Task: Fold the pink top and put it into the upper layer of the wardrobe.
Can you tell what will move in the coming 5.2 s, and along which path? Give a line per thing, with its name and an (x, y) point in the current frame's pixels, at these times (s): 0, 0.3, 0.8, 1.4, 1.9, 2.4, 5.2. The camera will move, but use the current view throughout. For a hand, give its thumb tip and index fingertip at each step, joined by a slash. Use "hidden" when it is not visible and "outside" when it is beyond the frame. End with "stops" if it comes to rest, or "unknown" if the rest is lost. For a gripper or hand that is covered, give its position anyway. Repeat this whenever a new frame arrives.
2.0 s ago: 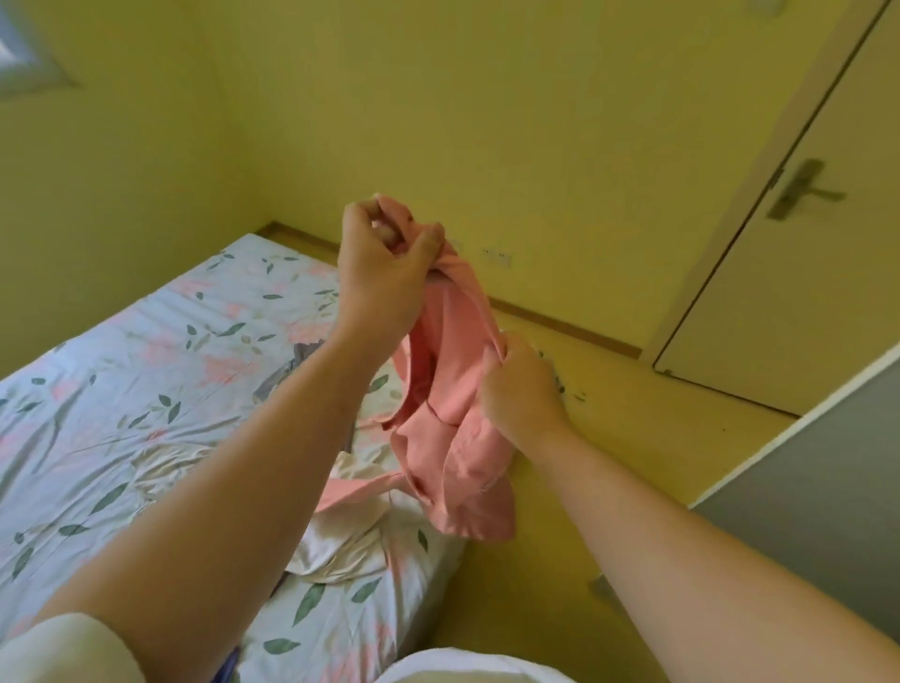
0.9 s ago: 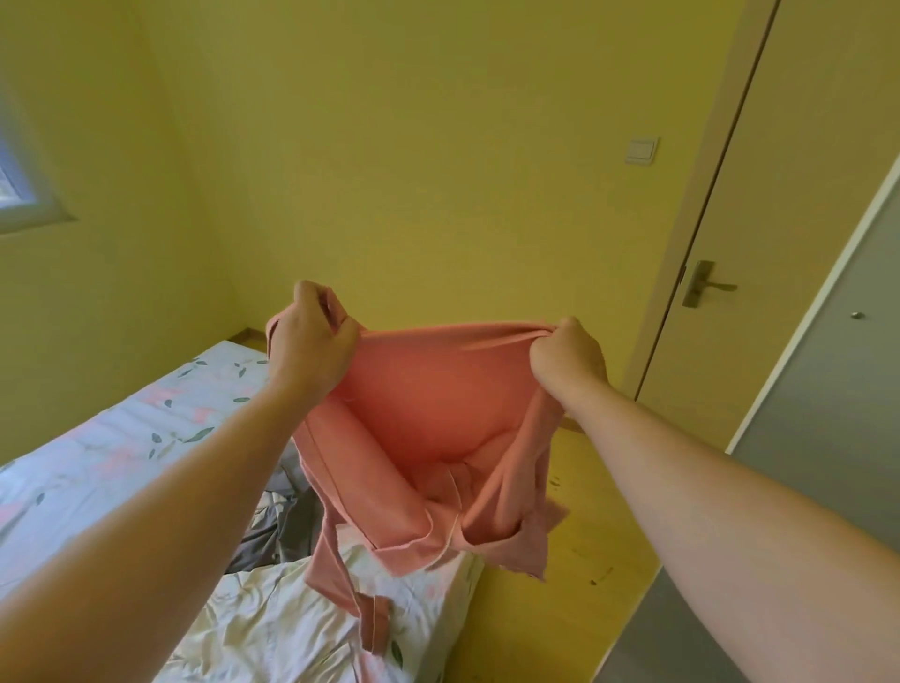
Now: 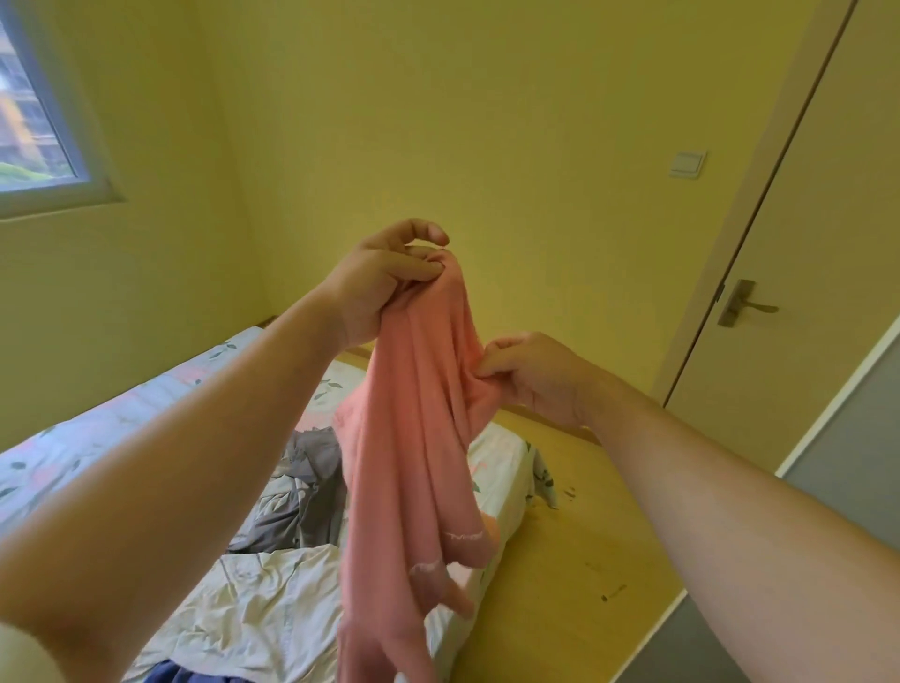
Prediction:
pink pajama top: (415, 458) (428, 513) (488, 536) (490, 509) (493, 505) (496, 515) (416, 548)
left hand: (437, 282)/(444, 249) (384, 435)/(406, 395) (352, 411)/(366, 421) (313, 384)/(307, 390) (324, 408)/(298, 401) (310, 385)/(283, 412) (322, 481)/(303, 474)
right hand: (468, 373)/(486, 366) (478, 378)/(487, 379) (558, 453)/(588, 448) (668, 485)/(650, 449) (673, 432)/(665, 444) (729, 455)/(716, 459) (516, 452)/(516, 455)

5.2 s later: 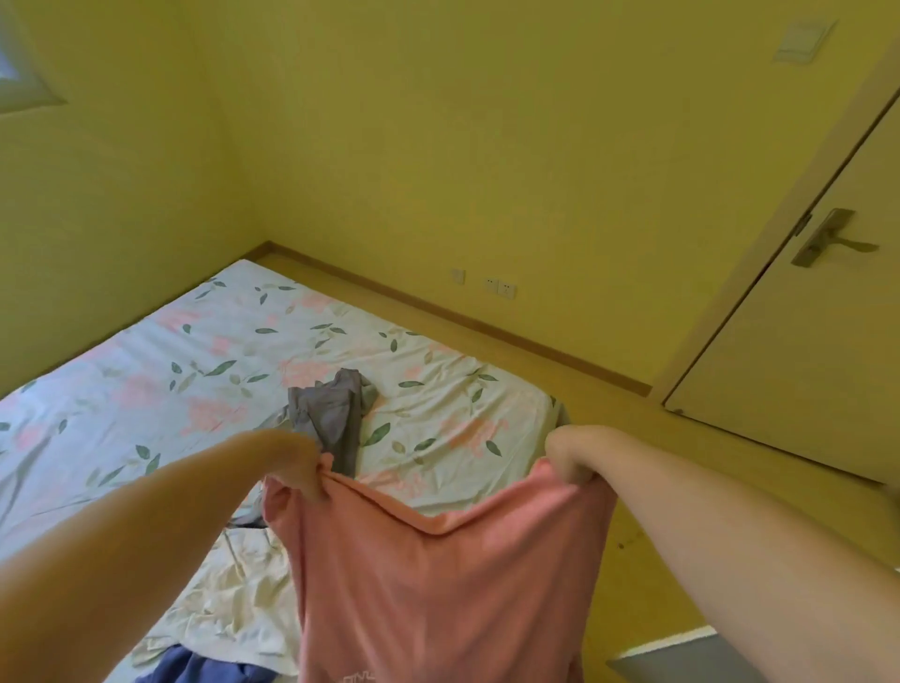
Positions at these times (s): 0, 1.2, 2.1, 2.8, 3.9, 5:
pink pajama top: (443, 591) (398, 420) (400, 451) (405, 449) (423, 414) (456, 404)
left hand: (321, 501)/(299, 485) (292, 484)/(302, 470) (346, 539)/(341, 525) (379, 552)/(376, 553) (492, 406)/(479, 378) (543, 406)/(533, 405)
right hand: (568, 469)/(564, 465) (496, 473)/(489, 474) (421, 528)/(441, 505) (405, 578)/(400, 566) (491, 381)/(486, 389) (626, 385)/(620, 388)

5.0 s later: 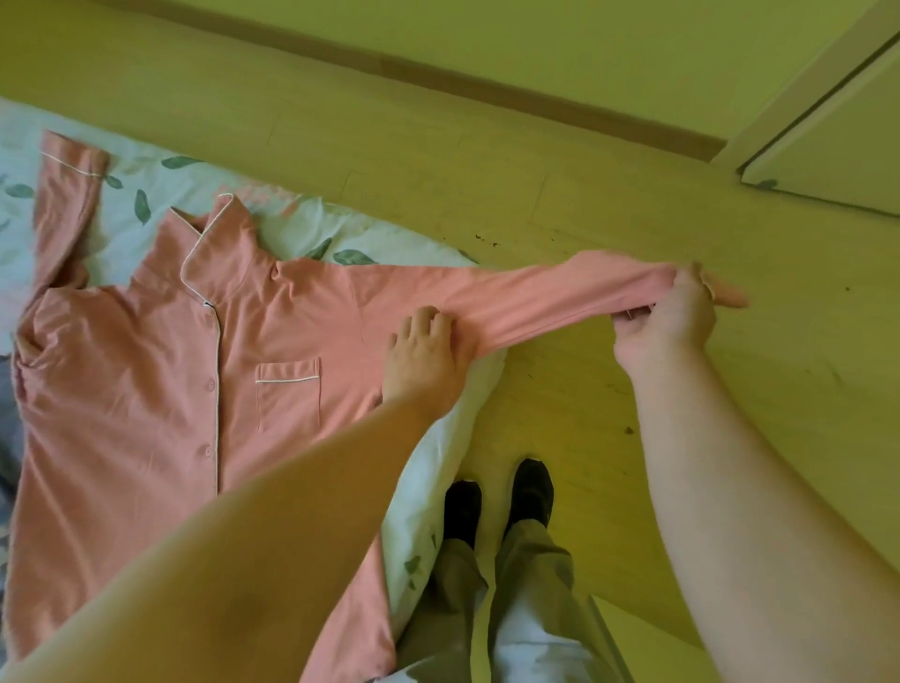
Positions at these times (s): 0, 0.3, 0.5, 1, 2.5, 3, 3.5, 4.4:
pink pajama top: (211, 430) (209, 442) (205, 447) (171, 485) (191, 464) (201, 455) (207, 454) (213, 452)
left hand: (465, 335)/(449, 324) (479, 390)/(471, 322) (436, 361)/(459, 322) (202, 352)/(204, 340) (302, 430)/(304, 429) (356, 388)/(373, 398) (298, 389)/(302, 418) (14, 352)/outside
right hand: (685, 257)/(664, 260) (690, 263)/(686, 250) (577, 263)/(537, 275) (174, 420)/(174, 363) (335, 278)/(327, 260) (333, 267)/(343, 268) (348, 262)/(354, 256) (219, 411)/(229, 385)

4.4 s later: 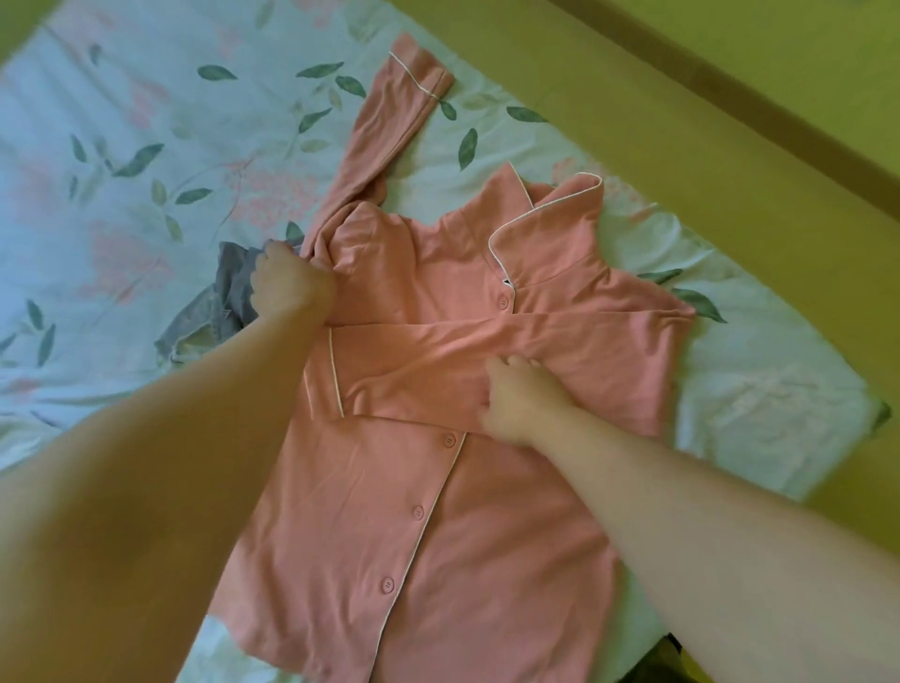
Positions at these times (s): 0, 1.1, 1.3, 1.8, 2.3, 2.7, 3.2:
right hand: (480, 406)/(490, 378) (466, 411)/(496, 358) (465, 411)/(495, 357) (464, 372)/(487, 362) (570, 361)/(554, 316) (592, 348)/(594, 333) (545, 476)/(556, 461)

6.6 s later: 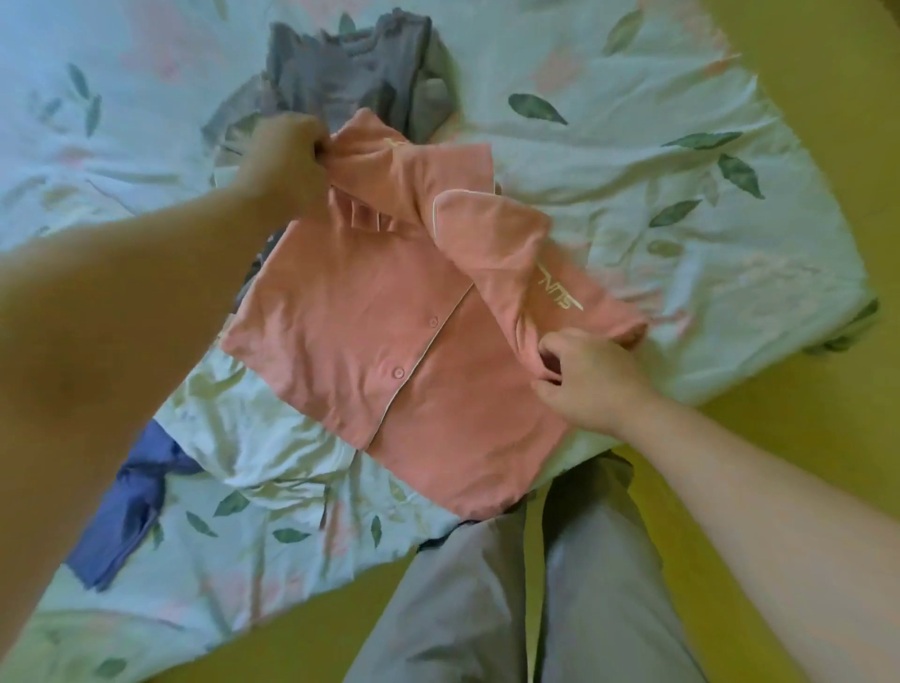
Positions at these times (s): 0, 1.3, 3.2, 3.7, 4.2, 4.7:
pink pajama top: (429, 310) (403, 338) hidden (550, 291) stops
left hand: (313, 165)/(322, 160) (325, 333)/(338, 324) unknown
right hand: (533, 380)/(559, 376) (400, 415)/(405, 396) unknown

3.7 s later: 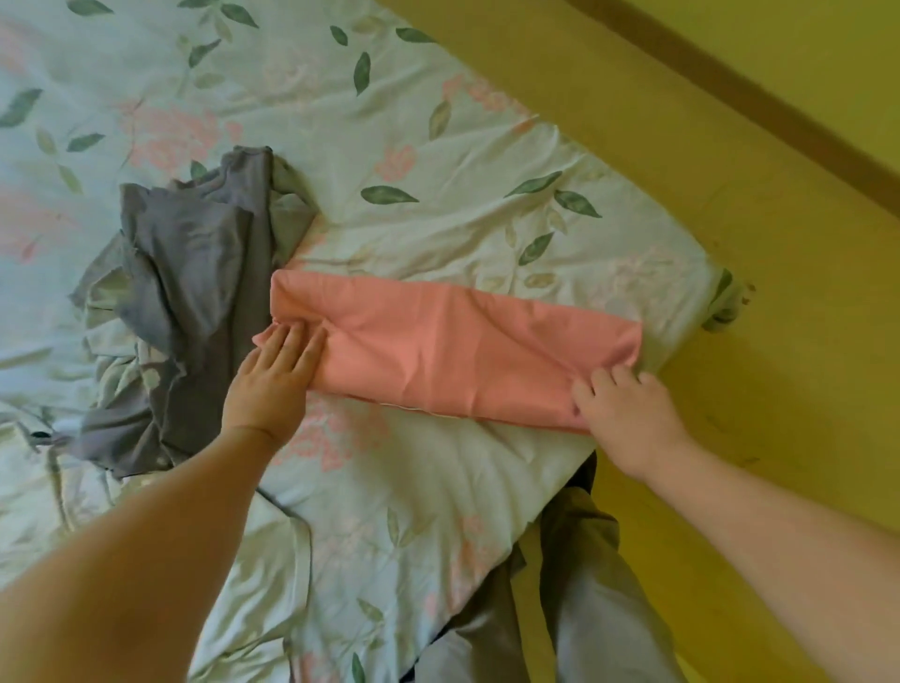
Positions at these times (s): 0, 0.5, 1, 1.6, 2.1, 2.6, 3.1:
pink pajama top: (450, 349) (453, 350) (457, 352) (459, 307) (467, 276) (476, 338) (481, 329)
left hand: (296, 378)/(309, 328) (384, 317)/(383, 279) (382, 313)/(369, 272) (294, 274)/(282, 264) (266, 325)/(274, 327) (361, 372)/(372, 367) (516, 290)/(482, 265)
right hand: (604, 412)/(588, 396) (541, 348)/(533, 318) (562, 340)/(580, 300) (602, 299)/(621, 272) (670, 296)/(660, 292) (646, 325)/(642, 326) (622, 283)/(632, 306)

